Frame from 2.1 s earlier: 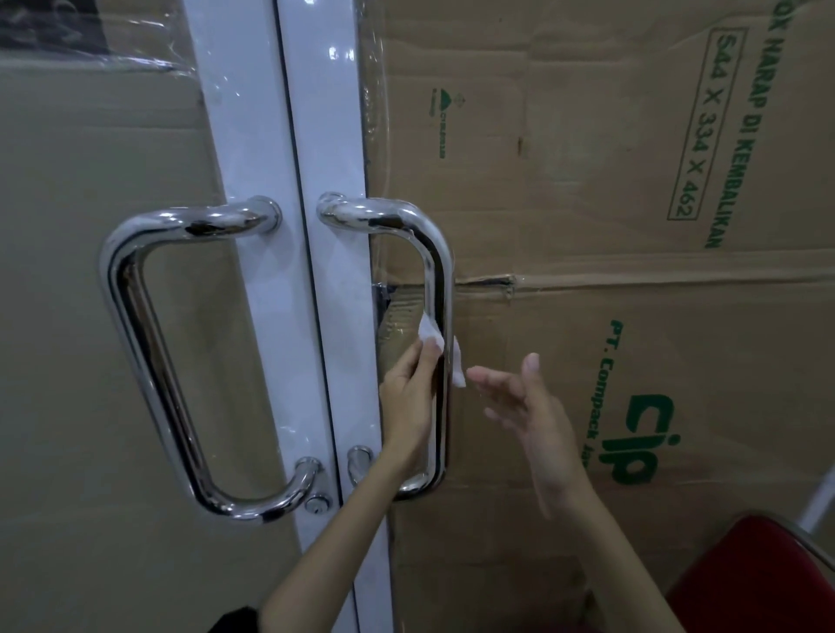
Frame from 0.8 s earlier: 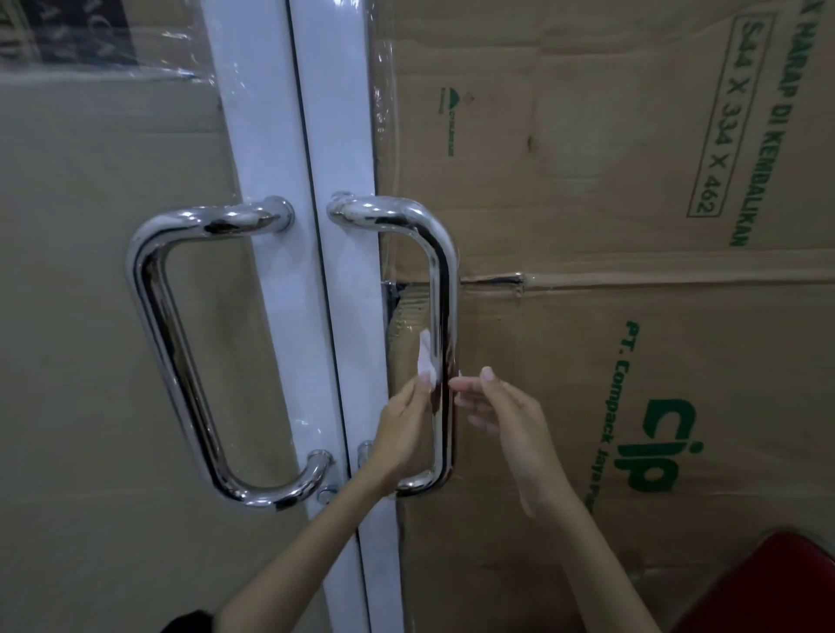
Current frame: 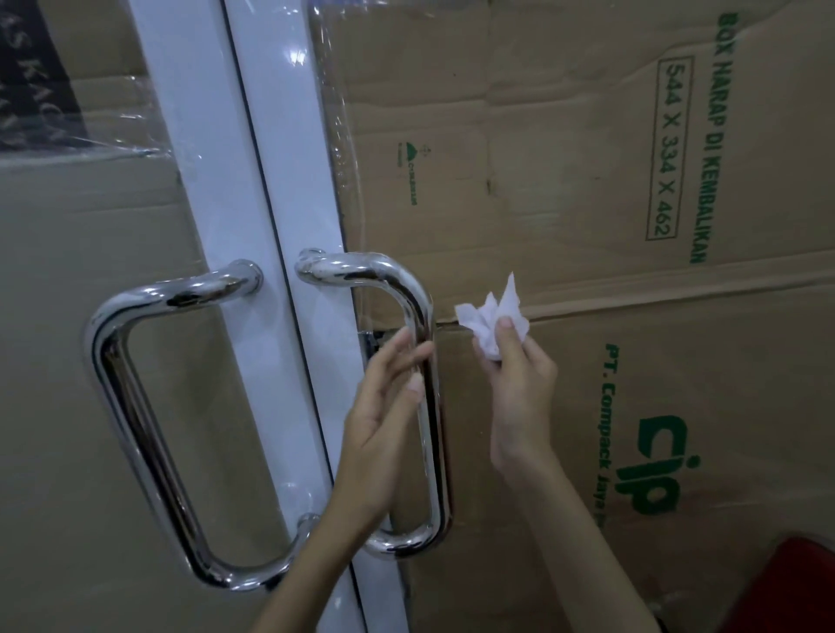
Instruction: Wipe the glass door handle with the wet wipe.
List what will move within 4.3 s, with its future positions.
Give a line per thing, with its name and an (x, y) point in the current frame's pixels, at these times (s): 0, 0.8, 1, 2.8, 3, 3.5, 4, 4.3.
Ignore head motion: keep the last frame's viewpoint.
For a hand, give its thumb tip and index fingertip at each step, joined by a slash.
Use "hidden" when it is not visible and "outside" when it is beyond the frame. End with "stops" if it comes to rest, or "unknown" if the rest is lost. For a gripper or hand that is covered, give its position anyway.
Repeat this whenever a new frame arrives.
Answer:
white wet wipe: (493, 317) (439, 313) (436, 288) (371, 354) (356, 357) (385, 319) (405, 316) (375, 353)
left hand: (420, 377)/(414, 329) (374, 337)/(384, 314) (376, 332)/(387, 309) (363, 368)/(373, 340) (360, 351)/(407, 345) (376, 314)/(396, 304) (390, 304)/(420, 292) (363, 346)/(385, 327)
right hand: (501, 317)/(476, 313) (436, 311)/(417, 355) (431, 294)/(413, 334) (408, 370)/(385, 337) (375, 356)/(356, 350) (413, 307)/(372, 322) (469, 298)/(418, 332) (378, 325)/(357, 328)

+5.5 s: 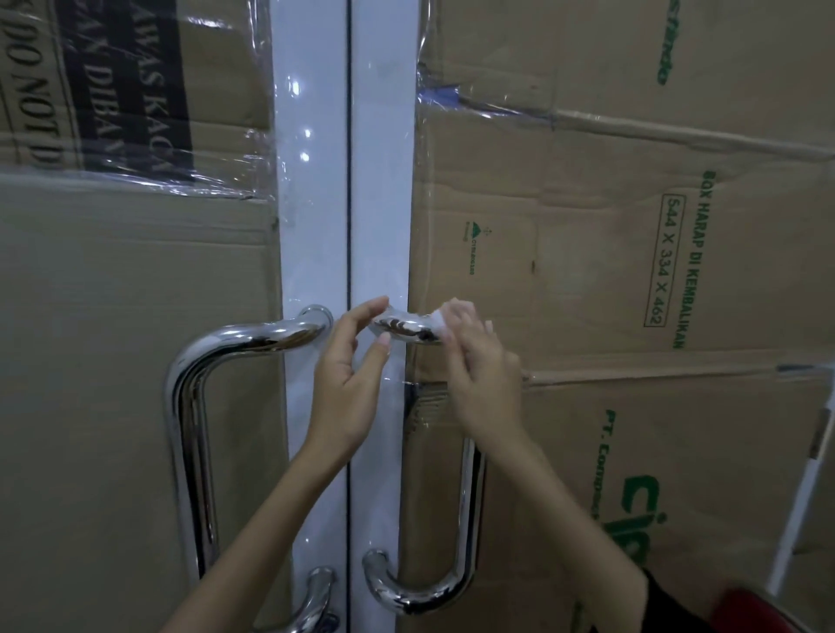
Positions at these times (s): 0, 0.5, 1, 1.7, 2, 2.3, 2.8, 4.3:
white wet wipe: (442, 317) (447, 333) (437, 338) (471, 326) (489, 335) (472, 396) (428, 375) (441, 339)
left hand: (386, 336)/(390, 299) (363, 330)/(375, 296) (391, 342)/(416, 321) (368, 359)/(393, 337) (369, 373)/(394, 352) (398, 394)/(416, 376) (421, 401)/(444, 374) (420, 321)/(426, 304)
right hand: (446, 327)/(436, 315) (471, 327)/(456, 313) (444, 349)/(446, 313) (476, 324)/(473, 367) (487, 332)/(461, 373) (486, 401)/(498, 364) (445, 402)/(429, 365) (518, 318)/(498, 317)

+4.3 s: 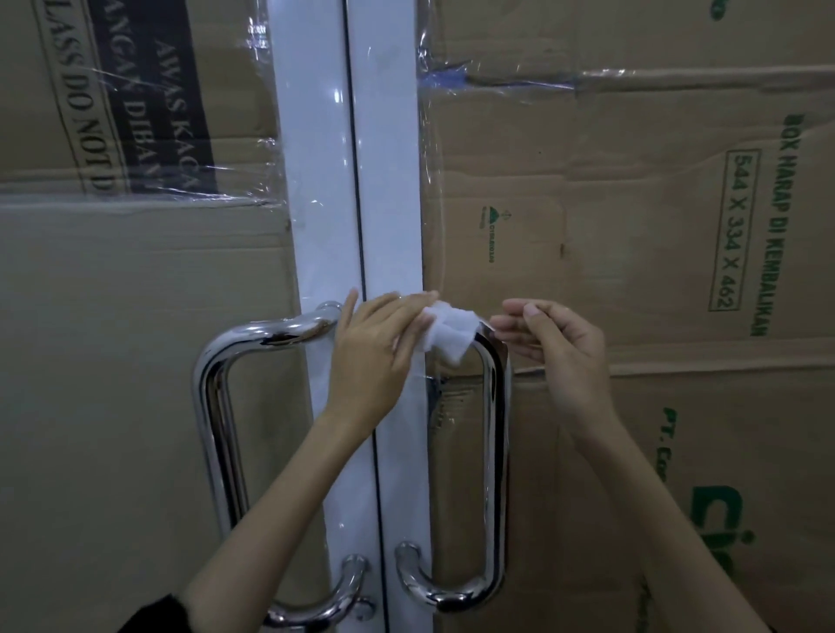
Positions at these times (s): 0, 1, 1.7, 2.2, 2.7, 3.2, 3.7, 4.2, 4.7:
white wet wipe: (447, 332) (397, 323) (481, 356) (467, 383) (446, 278) (423, 299) (389, 302) (370, 297) (378, 300)
left hand: (422, 313)/(433, 295) (421, 326)/(444, 310) (482, 359)/(499, 362) (449, 371)/(448, 419) (380, 294)/(428, 292) (331, 304)/(374, 300) (341, 314)/(367, 303) (309, 331)/(348, 324) (309, 357)/(351, 345)
right hand: (529, 306)/(506, 305) (533, 318)/(511, 319) (532, 326)/(512, 329) (499, 333)/(486, 335) (436, 289)/(444, 273) (415, 299)/(434, 317) (382, 303)/(386, 318) (383, 322)/(384, 323) (379, 280)/(396, 297)

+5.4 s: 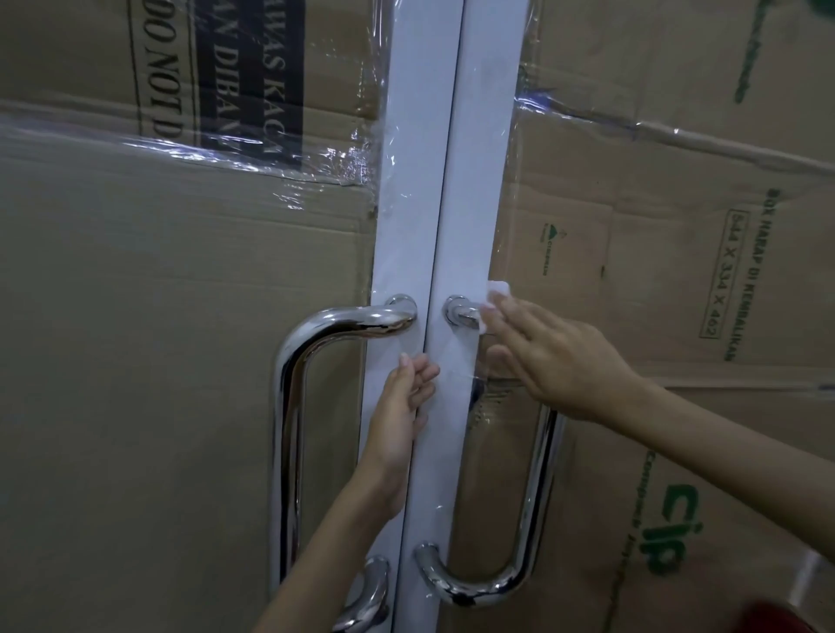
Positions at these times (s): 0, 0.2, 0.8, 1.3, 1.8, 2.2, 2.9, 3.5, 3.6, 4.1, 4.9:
white wet wipe: (494, 298) (477, 306) (529, 352) (450, 299) (455, 307) (446, 327) (454, 349) (506, 348) (460, 331) (548, 394) (576, 458)
left hand: (407, 356)/(436, 352) (422, 347)/(452, 347) (382, 360)/(409, 357) (351, 369)/(386, 368) (397, 380)/(427, 378) (416, 379)/(446, 376) (438, 357)/(465, 347) (499, 343)/(506, 331) (463, 330)/(465, 312) (557, 400)/(554, 387) (587, 470)/(581, 455)
right hand: (492, 344)/(487, 315) (473, 309)/(473, 296) (514, 342)/(513, 334) (486, 264)/(482, 270) (445, 297)/(461, 298) (453, 304)/(474, 322) (461, 365)/(444, 342) (627, 324)/(565, 351) (640, 326)/(575, 352) (646, 354)/(591, 383) (588, 452)/(588, 455)

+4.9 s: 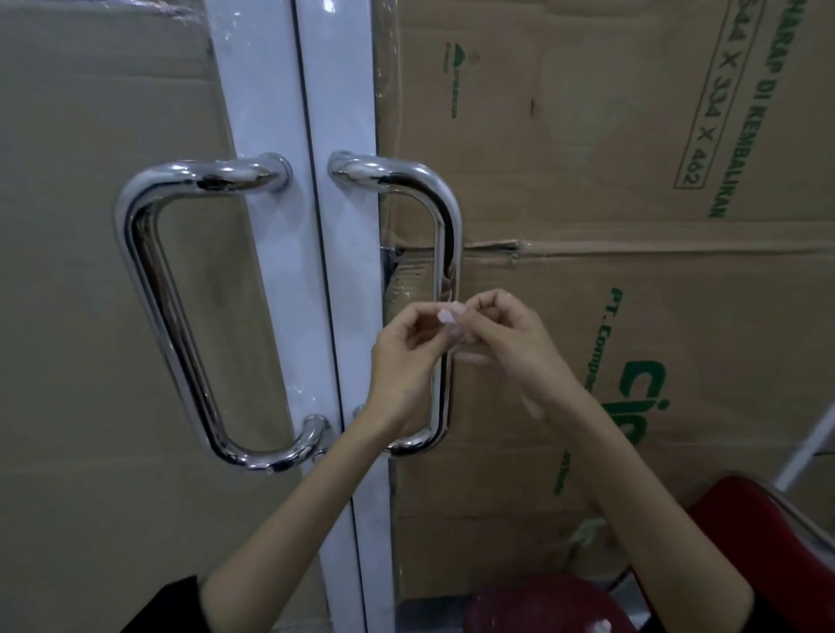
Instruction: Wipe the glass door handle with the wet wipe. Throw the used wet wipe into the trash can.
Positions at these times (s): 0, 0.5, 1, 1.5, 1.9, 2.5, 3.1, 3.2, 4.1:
white wet wipe: (447, 317) (447, 322) (373, 350) (55, 420) outside outside outside outside outside
left hand: (461, 329)/(459, 315) (401, 328)/(406, 309) (345, 344)/(371, 336) (44, 413)/(60, 388) outside outside unknown
right hand: (454, 309)/(460, 314) (456, 320)/(460, 318) (378, 344)/(380, 345) (69, 405)/(57, 405) outside outside outside unknown

